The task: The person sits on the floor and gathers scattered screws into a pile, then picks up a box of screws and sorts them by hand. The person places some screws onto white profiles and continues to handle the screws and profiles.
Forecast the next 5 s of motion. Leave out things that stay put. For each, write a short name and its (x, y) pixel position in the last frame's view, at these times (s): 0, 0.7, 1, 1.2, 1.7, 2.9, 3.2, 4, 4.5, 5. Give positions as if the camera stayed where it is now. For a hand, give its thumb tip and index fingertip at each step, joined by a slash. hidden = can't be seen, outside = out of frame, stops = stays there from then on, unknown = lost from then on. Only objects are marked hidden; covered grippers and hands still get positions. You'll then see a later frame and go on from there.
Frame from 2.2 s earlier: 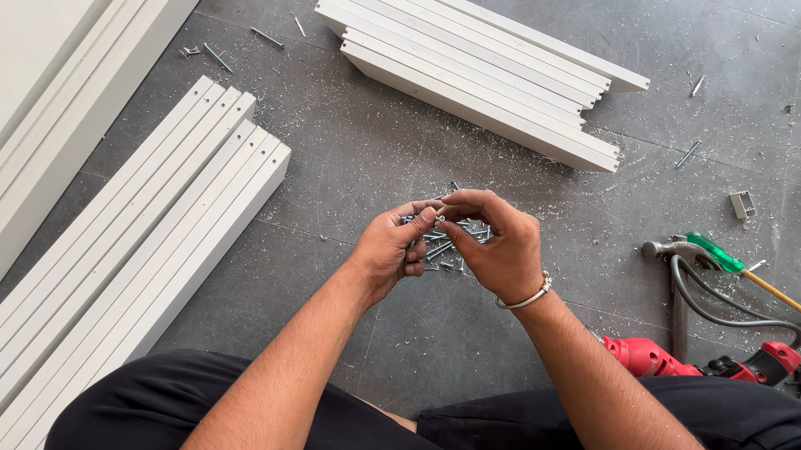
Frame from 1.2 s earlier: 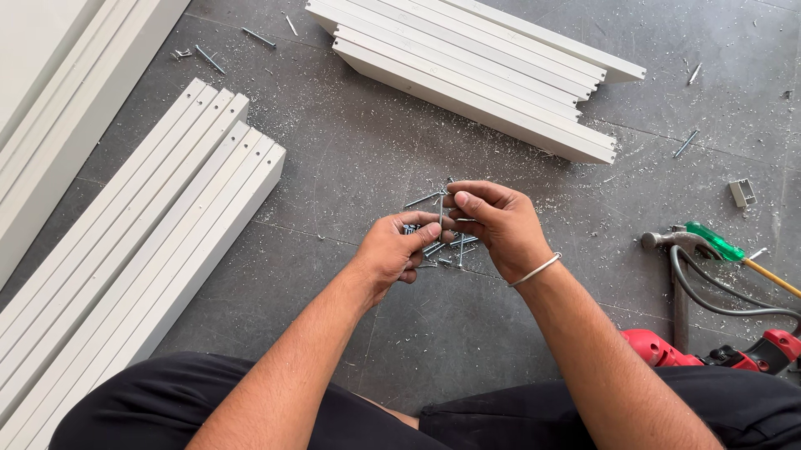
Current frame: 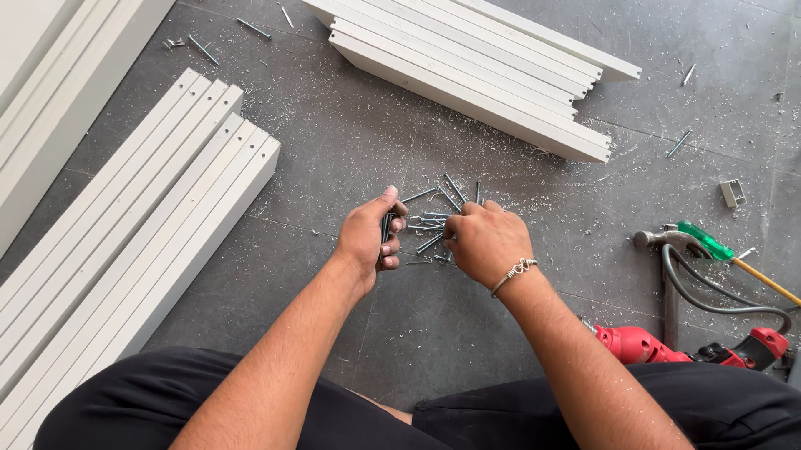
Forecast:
left hand: (391, 189)/(400, 214) (385, 188)/(394, 214) (383, 187)/(393, 213) (381, 189)/(394, 213) (383, 188)/(394, 213) (377, 188)/(407, 201) (385, 192)/(414, 203) (386, 183)/(402, 210) (375, 191)/(388, 206) (377, 198)/(385, 208)
right hand: (448, 249)/(453, 240) (455, 205)/(456, 197) (439, 220)/(439, 214) (444, 225)/(447, 221) (440, 208)/(441, 199) (448, 211)/(432, 204) (438, 217)/(426, 209) (483, 184)/(477, 171) (480, 193)/(481, 181) (474, 221)/(467, 213)

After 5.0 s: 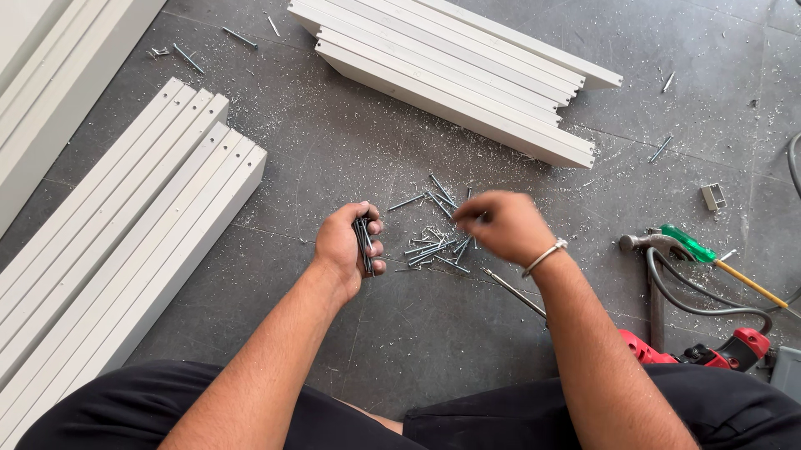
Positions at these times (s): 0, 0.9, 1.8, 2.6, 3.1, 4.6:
bunch of long silver screws: (364, 245) (358, 242) (389, 260) (364, 239) stops
left hand: (365, 206)/(373, 216) (355, 194)/(366, 215) (392, 213)/(414, 233) (364, 192)/(385, 202) (364, 190)/(385, 203) (361, 200)/(380, 216)
right hand: (462, 228)/(455, 220) (470, 223)/(461, 221) (446, 218)/(444, 187) (478, 236)/(466, 229) (490, 195)/(481, 189) (545, 142)/(526, 148)

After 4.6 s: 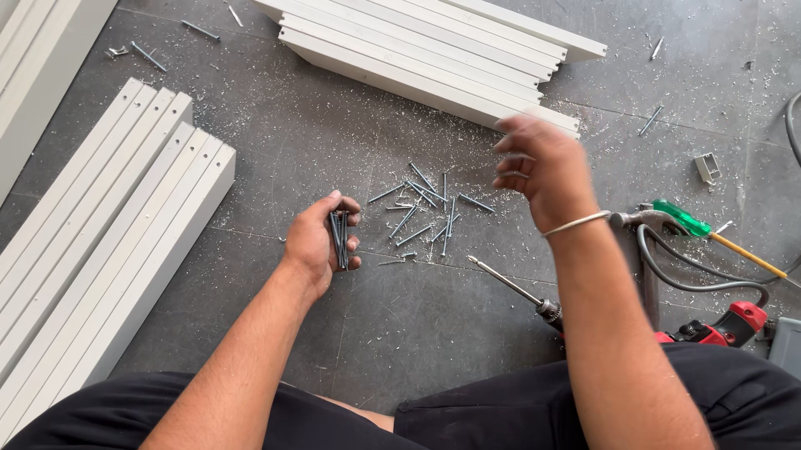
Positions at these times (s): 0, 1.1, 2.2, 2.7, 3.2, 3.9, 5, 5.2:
bunch of long silver screws: (339, 238) (339, 236) (338, 236) (340, 236) (339, 236) (340, 236) (316, 232) (322, 236)
single long silver screw: (476, 202) (470, 199) (464, 146) (474, 137) (682, 151) stops
left hand: (334, 194)/(356, 209) (334, 204)/(359, 199) (332, 204)/(359, 201) (332, 204)/(359, 200) (334, 204)/(360, 200) (336, 206)/(361, 200) (314, 197)/(336, 190) (321, 198)/(343, 190)
right hand: (520, 121)/(502, 129) (474, 173)/(472, 168) (470, 157)/(465, 164) (482, 143)/(473, 152) (444, 180)/(437, 166) (459, 176)/(457, 168) (741, 200)/(740, 192) outside

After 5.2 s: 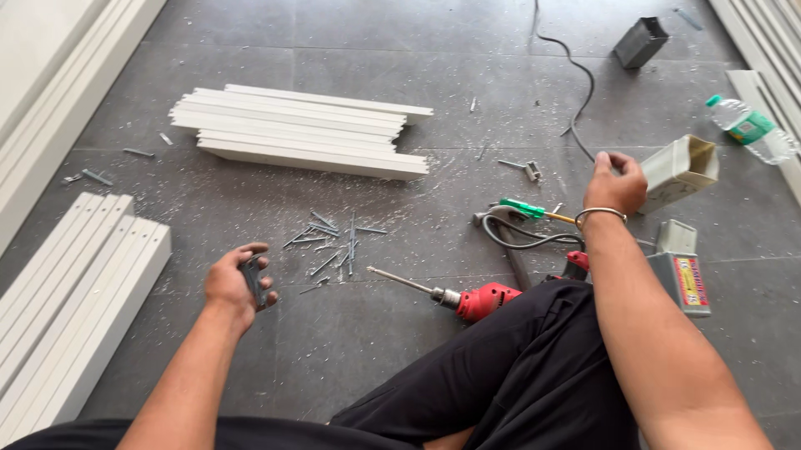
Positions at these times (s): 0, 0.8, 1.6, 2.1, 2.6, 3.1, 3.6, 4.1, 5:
bunch of long silver screws: (253, 283) (265, 270) (257, 266) (255, 267) (268, 265) (296, 268) (354, 231) (347, 248) (347, 248)
pile of mixed screws: (327, 241) (327, 241) (346, 227) (420, 198) stops
left hand: (247, 252)/(265, 244) (270, 241)/(281, 253) (244, 233)/(269, 241) (239, 234)/(263, 241) (257, 230)/(279, 240) (304, 230)/(316, 241) (345, 243)/(362, 226) (329, 243)/(333, 213) (273, 253)/(272, 257)
right hand: (598, 149)/(604, 152) (369, 252)/(355, 240) (336, 234)/(333, 224) (302, 229)/(295, 220) (334, 284)/(330, 279) (425, 261)/(422, 246) (429, 228)/(422, 226) (419, 232)/(416, 224) (474, 203)/(456, 207)

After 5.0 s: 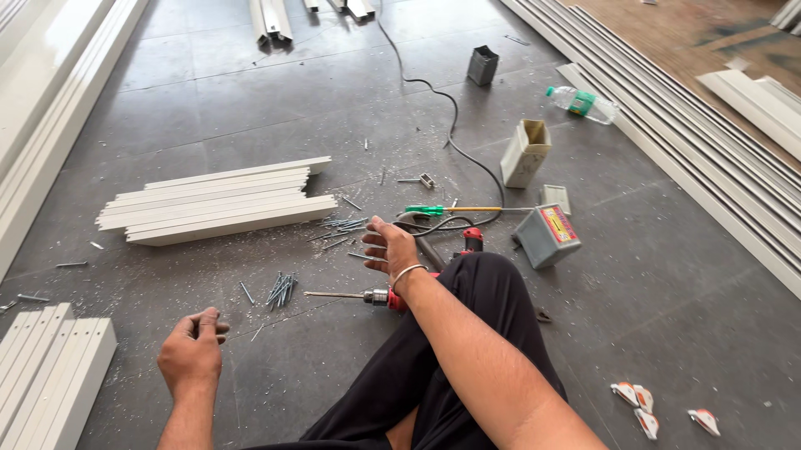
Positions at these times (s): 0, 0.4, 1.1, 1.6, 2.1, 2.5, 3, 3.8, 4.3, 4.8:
left hand: (212, 310)/(214, 316) (213, 313)/(211, 307) (246, 291)/(191, 274) (264, 294)/(203, 264) (306, 295)/(277, 250) (245, 248)/(185, 208) (337, 247)/(292, 205) (208, 145)/(155, 95) (117, 178)/(67, 152) (170, 164)/(131, 156)
right hand: (374, 216)/(365, 225) (380, 213)/(366, 222) (391, 203)/(353, 214) (371, 206)/(342, 220) (338, 240)/(267, 256) (427, 156)/(340, 147) (481, 165)/(399, 157) outside (210, 113)/(225, 121) (365, 75)/(370, 98)

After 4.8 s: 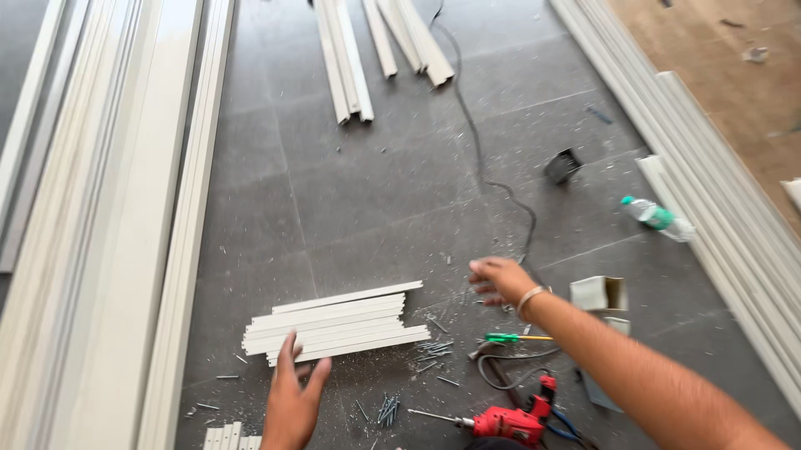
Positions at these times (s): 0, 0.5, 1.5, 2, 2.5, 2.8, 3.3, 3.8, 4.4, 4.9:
left hand: (324, 367)/(286, 342) (378, 291)/(321, 256) outside outside outside outside outside outside outside outside
right hand: (471, 263)/(469, 266) outside outside outside outside outside outside outside outside outside

